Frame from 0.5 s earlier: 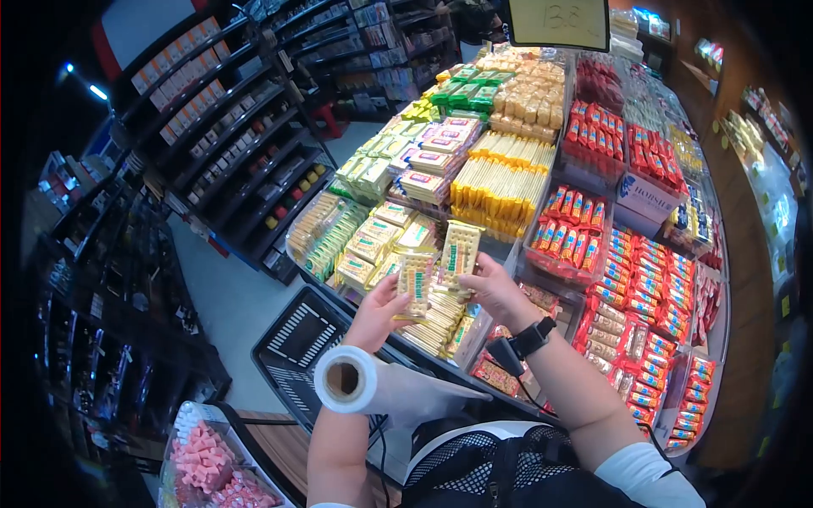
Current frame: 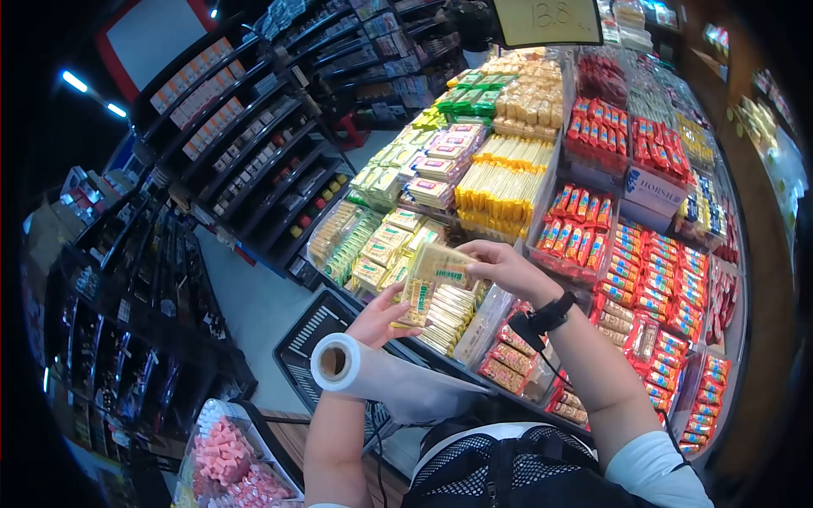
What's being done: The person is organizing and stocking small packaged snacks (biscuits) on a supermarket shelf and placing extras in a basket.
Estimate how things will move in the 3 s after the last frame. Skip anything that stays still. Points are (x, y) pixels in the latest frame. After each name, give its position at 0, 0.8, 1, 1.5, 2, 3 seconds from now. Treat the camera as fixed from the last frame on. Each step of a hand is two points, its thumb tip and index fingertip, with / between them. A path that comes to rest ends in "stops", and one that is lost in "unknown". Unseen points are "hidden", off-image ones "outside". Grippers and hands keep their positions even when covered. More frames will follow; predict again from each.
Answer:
yellow cracker packet with green label: (443, 265) (383, 319) (350, 326) (344, 348) (370, 342) (386, 306)
yellow cracker packet with green label: (417, 300) (406, 327) (388, 332) (358, 356) (380, 349) hidden
left hand: (405, 301)/(409, 284) (393, 318)/(405, 313) (374, 336)/(379, 323) (349, 354)/(349, 355) (370, 352)/(366, 350) (505, 308)/(514, 303)
right hand: (466, 273)/(453, 257) (421, 312)/(411, 298) (435, 300)/(431, 284) (474, 299)/(475, 297) (475, 293)/(473, 291) (472, 279)/(474, 275)

